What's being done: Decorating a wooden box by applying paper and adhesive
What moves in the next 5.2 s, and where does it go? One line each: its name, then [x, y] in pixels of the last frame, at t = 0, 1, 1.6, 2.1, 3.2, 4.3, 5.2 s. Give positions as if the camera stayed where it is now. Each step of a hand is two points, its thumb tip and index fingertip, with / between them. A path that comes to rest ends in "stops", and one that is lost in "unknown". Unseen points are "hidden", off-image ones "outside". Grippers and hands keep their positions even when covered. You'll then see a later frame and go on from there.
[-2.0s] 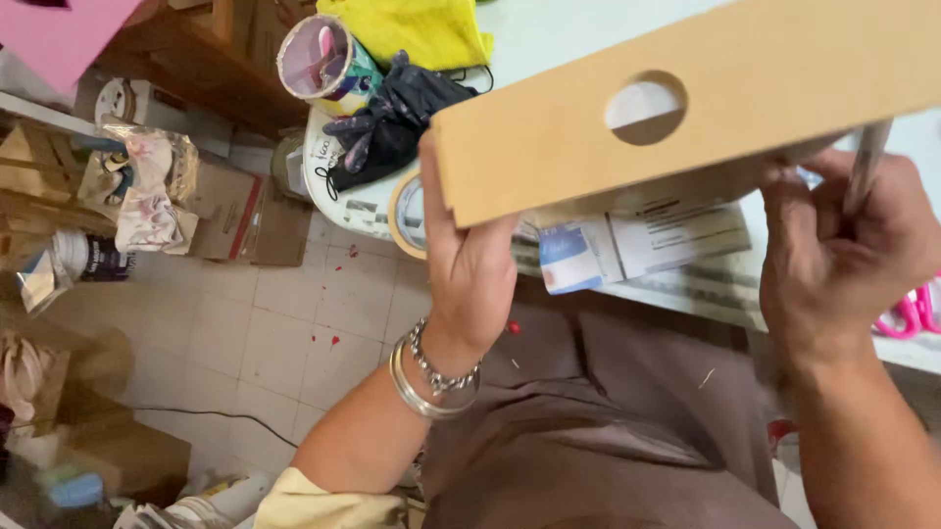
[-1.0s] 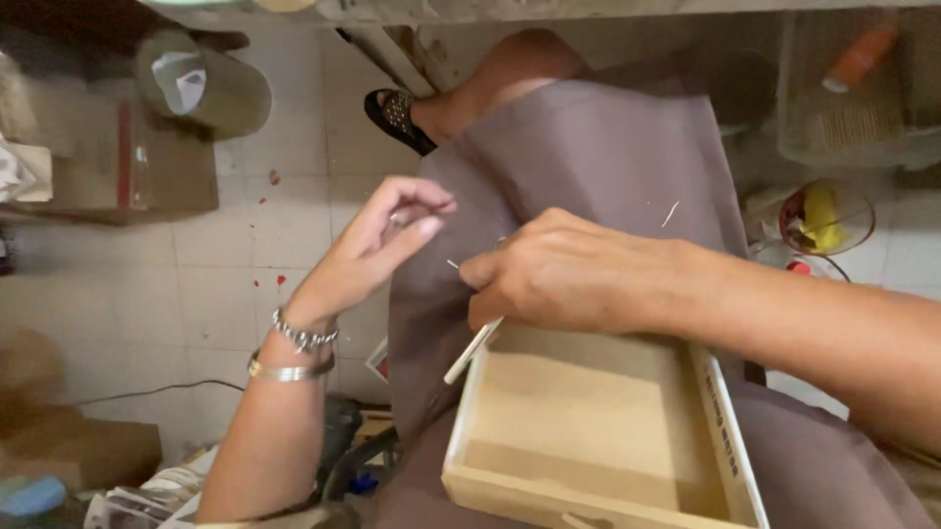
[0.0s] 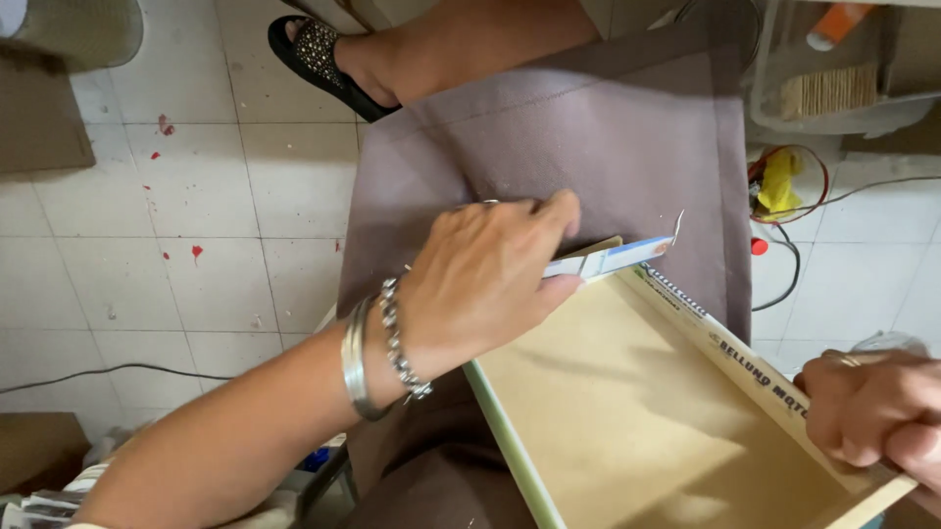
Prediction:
shallow wooden box: [662, 404] [638, 393] [583, 385] [630, 385] [634, 385] [630, 386] [627, 387]
silver craft knife: [791, 416] [699, 210] [669, 209] [677, 191] [696, 190] [675, 189] [710, 196]
blue and white newspaper strip: [606, 260] [621, 226] [613, 220] [652, 221] [658, 210] [649, 222] [649, 212]
left hand: [577, 283]/[553, 240] [588, 242]/[586, 213] [561, 225]/[590, 168] [593, 207]/[629, 167] [589, 216]/[624, 156] [585, 203]/[617, 179] [585, 204]/[615, 151]
right hand: [878, 410]/[865, 462] [720, 186]/[689, 192] [683, 191]/[647, 197] [685, 171]/[671, 182] [687, 172]/[674, 177] [680, 163]/[660, 176] [695, 198]/[694, 179]

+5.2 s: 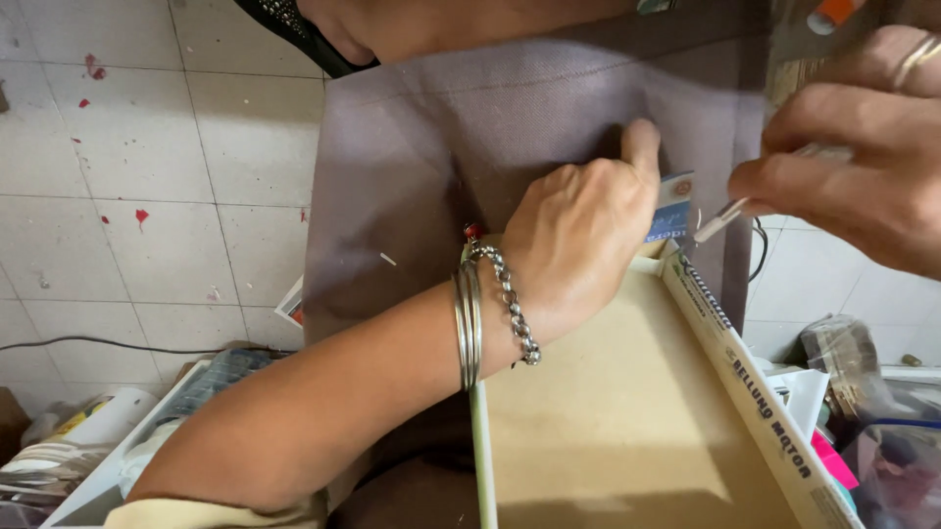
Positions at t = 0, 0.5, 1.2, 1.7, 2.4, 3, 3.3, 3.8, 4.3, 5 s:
shallow wooden box: [632, 404] [627, 397] [611, 392] [606, 395] [604, 392] [602, 389] [594, 390] stops
silver craft knife: [750, 200] [835, 101] [714, 190] [669, 184] [714, 166] [682, 173] [663, 187] [650, 197] [647, 204] [646, 190]
blue and white newspaper strip: [669, 210] [679, 212] [625, 230] [639, 219] [600, 197] [610, 207] [623, 219] [600, 213] [585, 214] [586, 212]
left hand: [595, 196]/[637, 136] [642, 187]/[659, 176] [575, 208]/[612, 170] [586, 186]/[608, 171] [649, 239]/[648, 260] [635, 256]/[587, 283] [584, 276]/[587, 296] [589, 298]/[591, 301] [581, 303]/[586, 309] [627, 272]/[598, 293]
right hand: [732, 201]/[731, 178] [859, 113]/[854, 99] [681, 245]/[704, 235] [657, 246]/[700, 219] [709, 231]/[710, 208] [693, 245]/[698, 217] [681, 260]/[684, 223] [643, 239]/[668, 235] [650, 245]/[669, 241] [650, 243]/[669, 231]

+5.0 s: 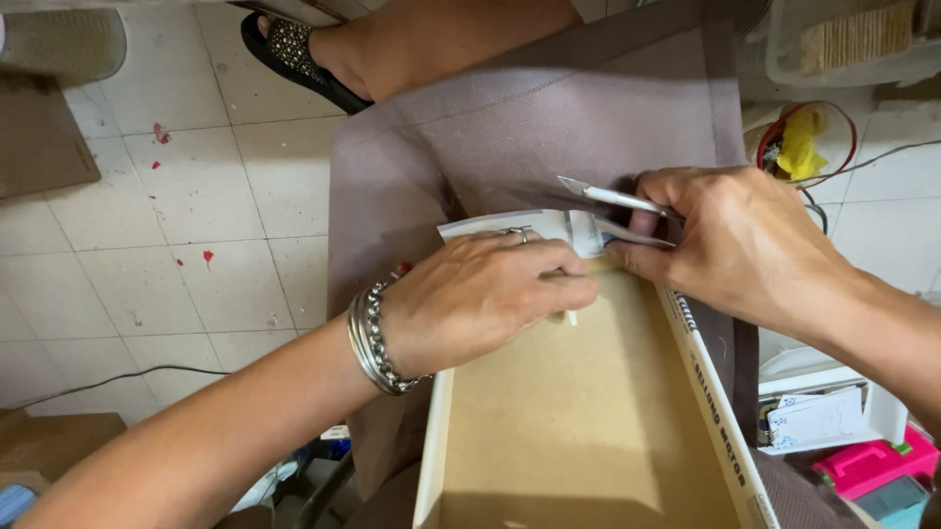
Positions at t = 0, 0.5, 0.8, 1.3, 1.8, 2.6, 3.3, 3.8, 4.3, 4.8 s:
silver craft knife: [617, 198] [618, 204] [619, 204] [603, 210] [616, 186] [630, 177] [630, 167] [629, 161] [633, 156] [663, 157]
blue and white newspaper strip: [556, 228] [551, 237] [560, 234] [553, 234] [580, 218] [595, 222] [595, 227] [612, 224] [618, 222] [493, 236]
left hand: [587, 286]/[577, 304] [530, 312]/[538, 317] [542, 314]/[547, 318] [538, 322]/[546, 324] [585, 260]/[620, 269] [572, 261]/[582, 261] [585, 271]/[569, 263] [597, 258]/[584, 240] [604, 255]/[592, 239] [603, 219]/[638, 188]
right hand: [627, 250]/[646, 236] [628, 250]/[648, 239] [609, 258]/[630, 211] [606, 248]/[619, 219] [647, 244]/[638, 196] [641, 256]/[660, 212] [646, 247]/[678, 202] [650, 245]/[671, 202] [647, 242]/[673, 200] [657, 242]/[696, 199]

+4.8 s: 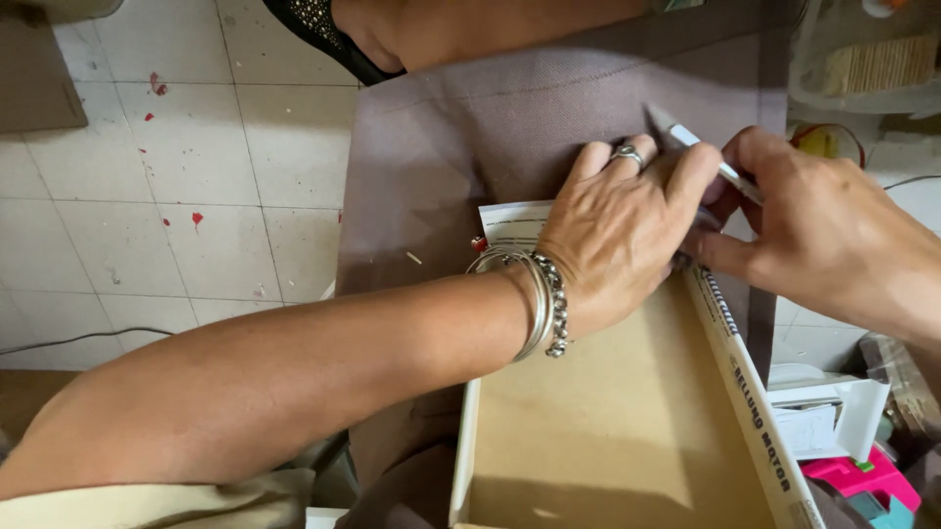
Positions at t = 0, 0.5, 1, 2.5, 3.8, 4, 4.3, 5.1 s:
shallow wooden box: [610, 397] [614, 398] [621, 397] [546, 430] [540, 427] [538, 424] [528, 424] [515, 424]
silver craft knife: [713, 159] [801, 151] [796, 167] [662, 275] hidden hidden hidden [625, 352]
blue and white newspaper strip: [529, 223] [532, 222] [533, 221] [647, 286] [643, 272] [640, 269] [632, 273] [628, 278]
left hand: [650, 216]/[694, 187] [653, 201]/[696, 185] [669, 195]/[705, 180] [731, 209]/[587, 206] [725, 228]/[609, 195] [724, 229]/[609, 196] [716, 223]/[602, 193] [703, 217]/[597, 203]
right hand: [696, 244]/[742, 205] [749, 212]/[793, 191] [746, 220]/[782, 209] [691, 315]/[688, 273] [666, 345]/[638, 321] [663, 354]/[637, 322] [666, 359]/[637, 335] [656, 364]/[621, 335]

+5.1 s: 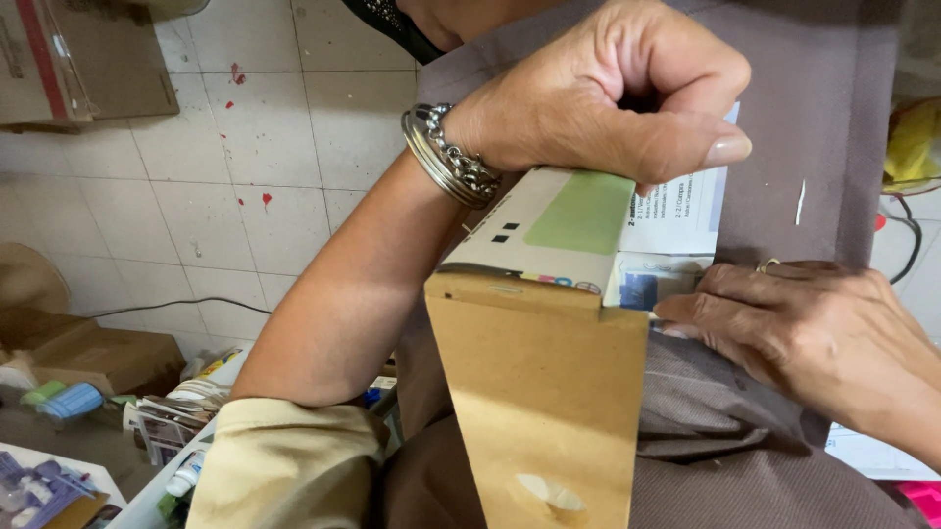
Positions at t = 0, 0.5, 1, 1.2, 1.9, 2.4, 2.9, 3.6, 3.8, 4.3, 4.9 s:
shallow wooden box: [544, 360] [549, 357] [572, 362] [582, 362] [581, 357] [566, 361] [555, 372] [545, 353] [518, 367] [667, 310] [690, 298]
silver craft knife: [669, 325] [672, 325] [712, 292] [762, 377] [704, 336] [686, 332] [682, 279] [697, 266] [744, 293] [935, 100] outside
blue and white newspaper strip: [672, 238] [672, 237] [683, 226] [680, 221] [678, 209] [669, 220] [661, 254] [656, 240] [644, 222] [709, 12] [776, 86]
left hand: [748, 153]/[637, 144] [751, 146]/[639, 139] [746, 148]/[635, 133] [753, 144]/[646, 136] [728, 143]/[638, 159] [725, 141]/[629, 157] [713, 153]/[613, 145] [684, 127]/[593, 138] [633, 131]/[547, 154] [481, 214]/[442, 261] [630, 173]/[567, 13]
right hand: [702, 338]/[665, 307] [708, 334]/[672, 302] [768, 282]/[709, 241] [715, 312]/[770, 299] [743, 264]/[721, 298] [686, 280]/[633, 244] [712, 215]/[630, 195] [737, 190]/[621, 176] [746, 241]/[650, 201] [847, 154]/[810, 99] [850, 126]/outside

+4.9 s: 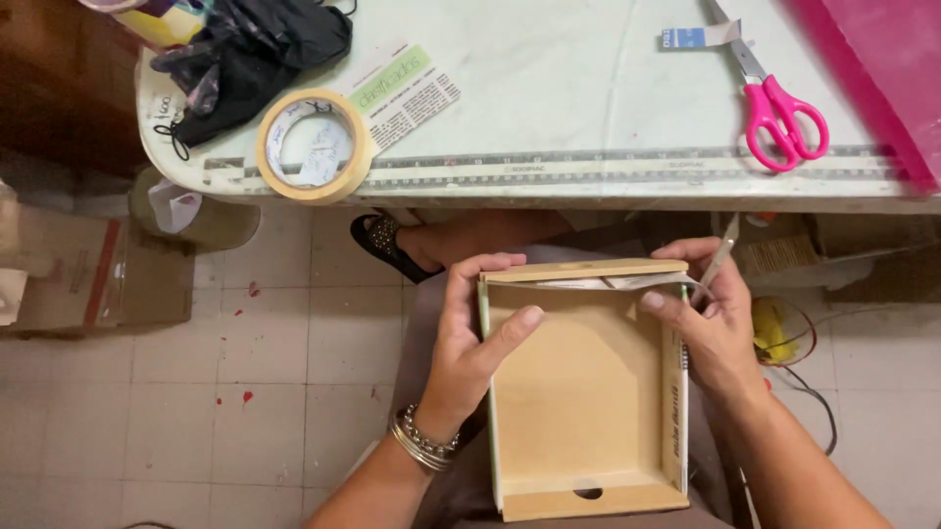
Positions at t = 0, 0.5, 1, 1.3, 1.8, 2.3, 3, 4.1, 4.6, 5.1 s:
shallow wooden box: [585, 385] [590, 351] [581, 336] [582, 331] [565, 334] [546, 321] [541, 365] [543, 373] [546, 361] [489, 351]
silver craft knife: [716, 264] [778, 350] [763, 326] [756, 310] [710, 249] [684, 301] [676, 267] [668, 273] [708, 294] [689, 368]
blue and white newspaper strip: [591, 282] [594, 420] [604, 368] [592, 340] [567, 312] [544, 274] [555, 252] [541, 264] [565, 262] [510, 368]
left hand: [532, 311]/[502, 258] [517, 359]/[510, 351] [546, 385]/[520, 376] [535, 355]/[513, 364] [507, 320]/[485, 335] [483, 279]/[466, 269] [483, 240]/[477, 245] [508, 261]/[508, 267] [470, 248]/[490, 255] [467, 310]/[498, 312]
right hand: [636, 299]/[660, 253] [682, 383]/[697, 321] [685, 360]/[675, 316] [671, 310]/[674, 317] [637, 254]/[646, 260] [615, 287]/[636, 232] [635, 246]/[608, 235] [627, 262]/[621, 260] [659, 263]/[649, 260] [621, 420]/[633, 322]

